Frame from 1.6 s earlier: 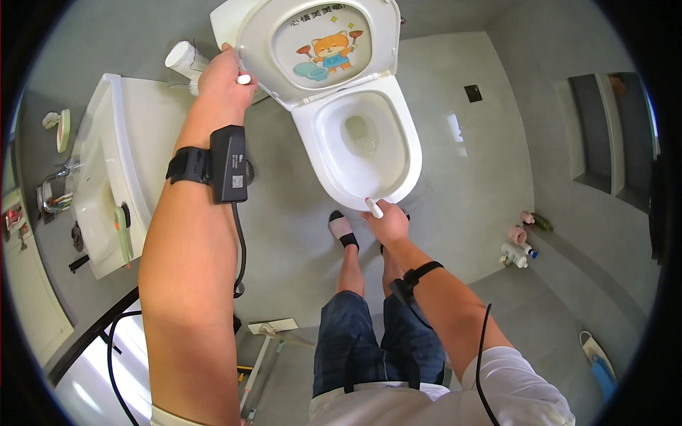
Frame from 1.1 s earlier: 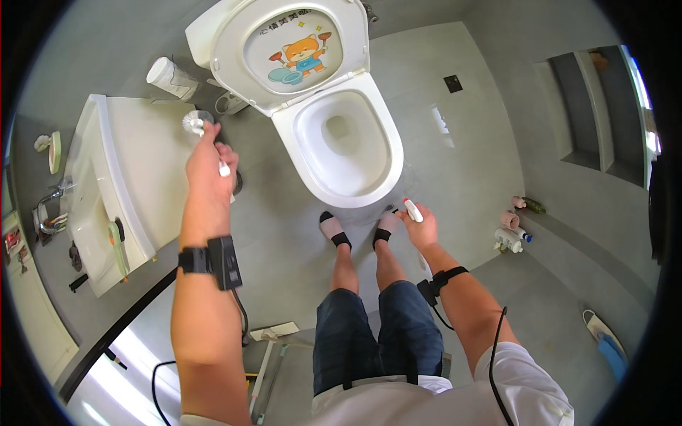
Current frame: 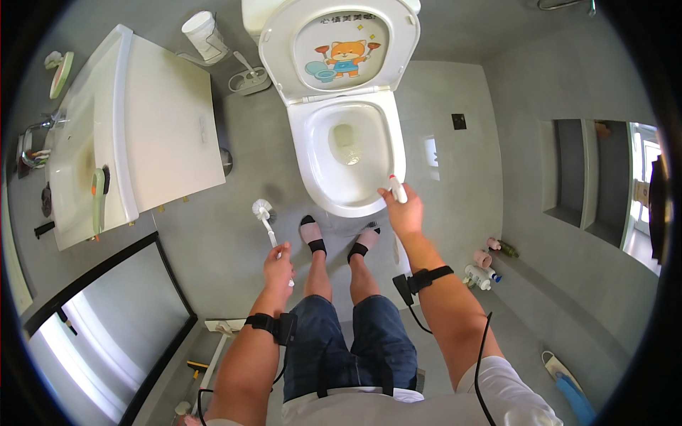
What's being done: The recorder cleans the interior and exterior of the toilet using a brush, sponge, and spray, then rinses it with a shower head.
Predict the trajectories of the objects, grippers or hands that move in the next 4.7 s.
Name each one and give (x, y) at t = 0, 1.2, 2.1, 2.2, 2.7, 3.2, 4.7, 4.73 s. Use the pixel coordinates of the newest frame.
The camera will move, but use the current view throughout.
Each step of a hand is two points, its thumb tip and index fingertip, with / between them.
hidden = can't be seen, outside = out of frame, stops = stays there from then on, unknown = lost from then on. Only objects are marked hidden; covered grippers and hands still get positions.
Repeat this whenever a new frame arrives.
spray bottle with red nozzle: (401, 226) (391, 251) (407, 107) (411, 76) (392, 168) (374, 246) (420, 216) (421, 221)
white toilet seat: (339, 47) (339, 47) (331, 44) (335, 43) (351, 120) (354, 159) (345, 156) (345, 156)
right hand: (382, 190)/(392, 190) (380, 219)/(390, 221) (363, 48)/(364, 37) (356, 25)/(357, 12) (368, 161)/(361, 139) (353, 225)/(359, 207) (409, 162)/(418, 160) (410, 168)/(420, 165)

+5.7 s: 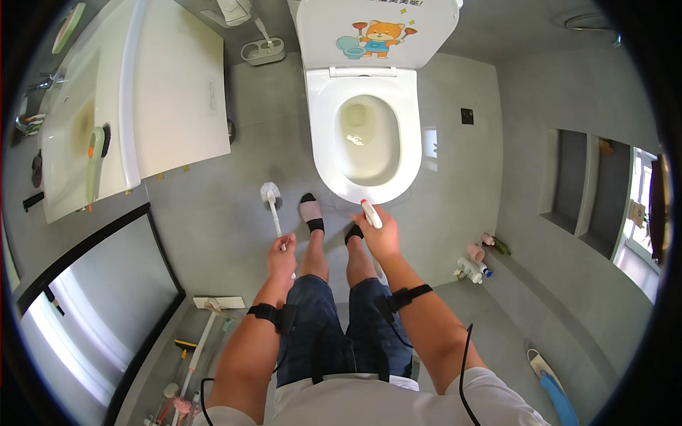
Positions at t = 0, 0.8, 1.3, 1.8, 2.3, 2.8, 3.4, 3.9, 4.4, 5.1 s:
white toilet brush: (277, 222) (264, 213) (270, 211) (272, 210) (274, 218) (275, 223) (270, 213) (269, 207) (263, 209) (325, 184)
spray bottle with red nozzle: (375, 236) (390, 158) (416, 172) (430, 191) (394, 195) (426, 192) (320, 172) (84, 23) (111, 14) (102, 29)
left hand: (293, 235)/(292, 240) (282, 231)/(280, 234) (286, 229)/(284, 232) (291, 229)/(288, 232) (292, 235)/(289, 238) (293, 236)/(293, 241) (289, 230)/(287, 232) (283, 237)/(288, 237) (275, 237)/(277, 239) (332, 243)/(330, 232)
right hand: (355, 214)/(364, 216) (392, 117)/(402, 109) (427, 123)/(435, 118) (432, 135)/(437, 145) (379, 146)/(387, 150) (448, 142)/(455, 141) (417, 88)/(422, 86) unknown

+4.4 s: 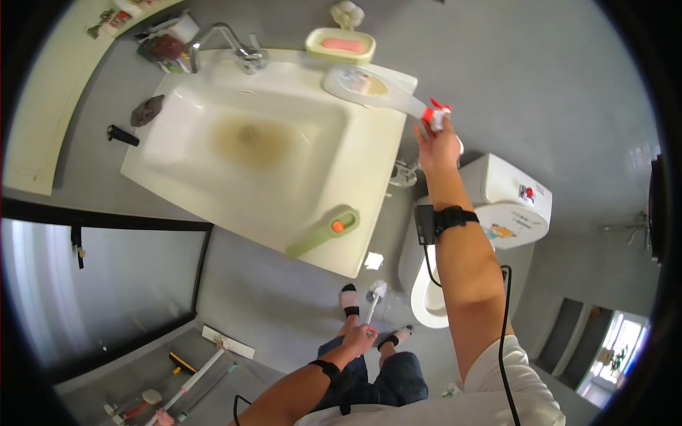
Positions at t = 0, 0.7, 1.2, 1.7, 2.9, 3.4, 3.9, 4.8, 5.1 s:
white toilet brush: (372, 309) (428, 310) (475, 338) (493, 310) (426, 295) (417, 298) (425, 272) (416, 304) (430, 280)
spray bottle with red nozzle: (382, 92) (366, 93) stops
white toilet seat: (432, 288) (432, 288) (437, 277) (433, 275) (492, 215) stops
left hand: (375, 332)/(373, 333) (422, 349)/(423, 342) (421, 331)/(424, 319) (422, 331)/(429, 310) (538, 215)/(547, 204) (537, 214)/(546, 205) (535, 214)/(543, 205) (537, 215)/(542, 206) (542, 218)/(546, 209)
right hand: (444, 111)/(435, 106) (423, 332)/(418, 331) (469, 355)/(473, 349) (489, 327)/(491, 322) (423, 313)/(421, 308) (414, 320)/(415, 310) (417, 290)/(415, 288) (411, 337)/(410, 325) (433, 305)/(433, 296)

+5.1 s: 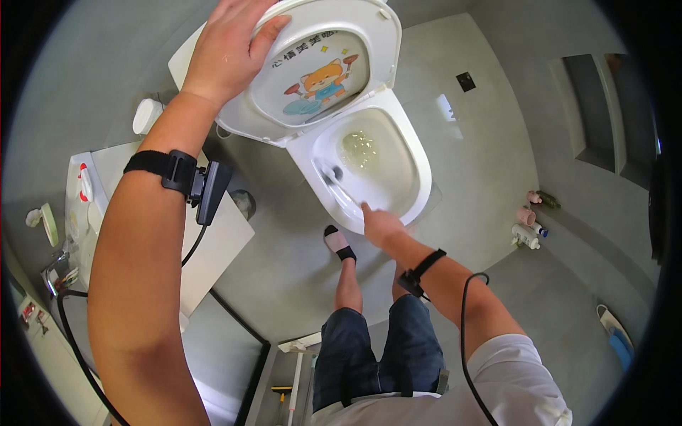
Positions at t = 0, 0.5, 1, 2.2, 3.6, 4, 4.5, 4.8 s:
white toilet brush: (344, 195) (347, 204) (406, 160) (386, 148) (377, 184) (350, 205) (383, 229) (410, 206)
left hand: (299, 12)/outside (289, 7)/outside (281, 19)/outside (281, 16)/outside (275, 22)/outside (279, 19)/outside (294, 303)/(279, 290) (288, 342)/(285, 337)
right hand: (370, 219)/(367, 204) (372, 234)/(367, 216) (423, 192)/(422, 174) (405, 164)/(409, 169) (381, 210)/(382, 203) (369, 227)/(363, 215) (395, 248)/(400, 247) (428, 226)/(431, 223)

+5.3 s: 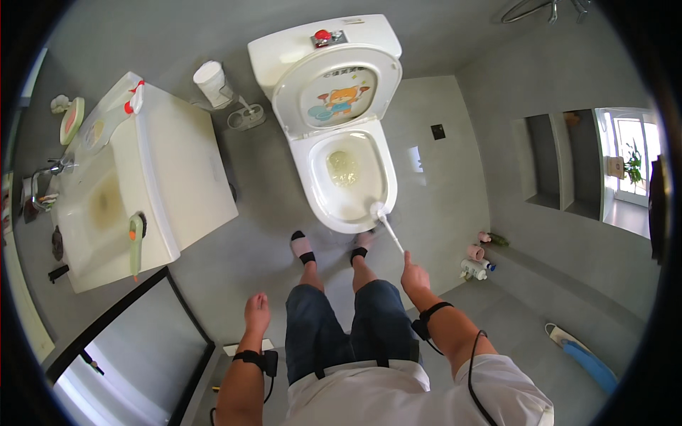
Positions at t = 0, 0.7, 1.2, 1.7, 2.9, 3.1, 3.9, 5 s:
white toilet brush: (392, 234) (416, 208) (386, 151) (328, 164) (317, 206) (313, 169) (392, 239) (392, 170)
left hand: (265, 297)/(262, 294) (285, 314)/(282, 313) (295, 296)/(293, 295) (287, 307)/(284, 305) (279, 308)/(277, 306) (279, 310)/(276, 309) (289, 301)/(287, 300) (306, 279)/(300, 277)
right hand: (409, 268)/(410, 251) (425, 245)/(428, 225) (379, 183)/(389, 167) (322, 184)/(313, 184) (344, 241)/(340, 224) (340, 189)/(335, 175) (428, 251)/(413, 240) (404, 202)/(403, 191)

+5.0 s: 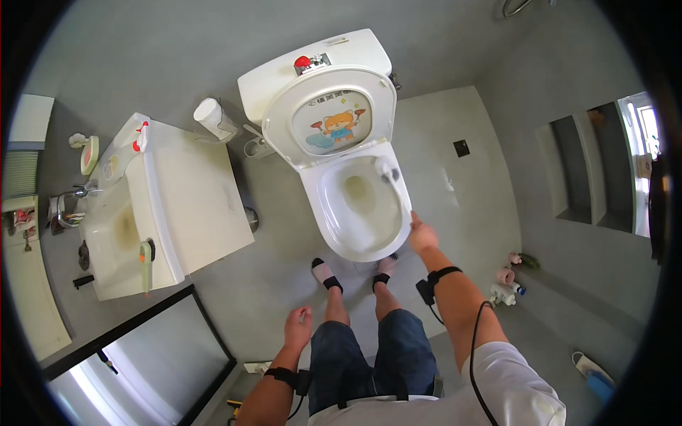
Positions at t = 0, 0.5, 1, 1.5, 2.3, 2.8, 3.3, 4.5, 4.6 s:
white toilet brush: (402, 197) (393, 142) (356, 184) (349, 173) (293, 151) (263, 187) (258, 183) (318, 183) (287, 193)
left hand: (310, 310)/(306, 307) (299, 319)/(297, 318) (288, 320)/(286, 318) (277, 325)/(275, 323) (251, 320)/(248, 317) (249, 331)/(247, 329) (249, 340)/(248, 338) stops
right hand: (415, 231)/(415, 219) (390, 196)/(394, 181) (360, 190)/(352, 188) (351, 178)/(346, 171) (261, 190)/(273, 172) (248, 216)/(257, 201) (248, 204)/(244, 199) (300, 201)/(294, 198) (284, 205)/(277, 204)

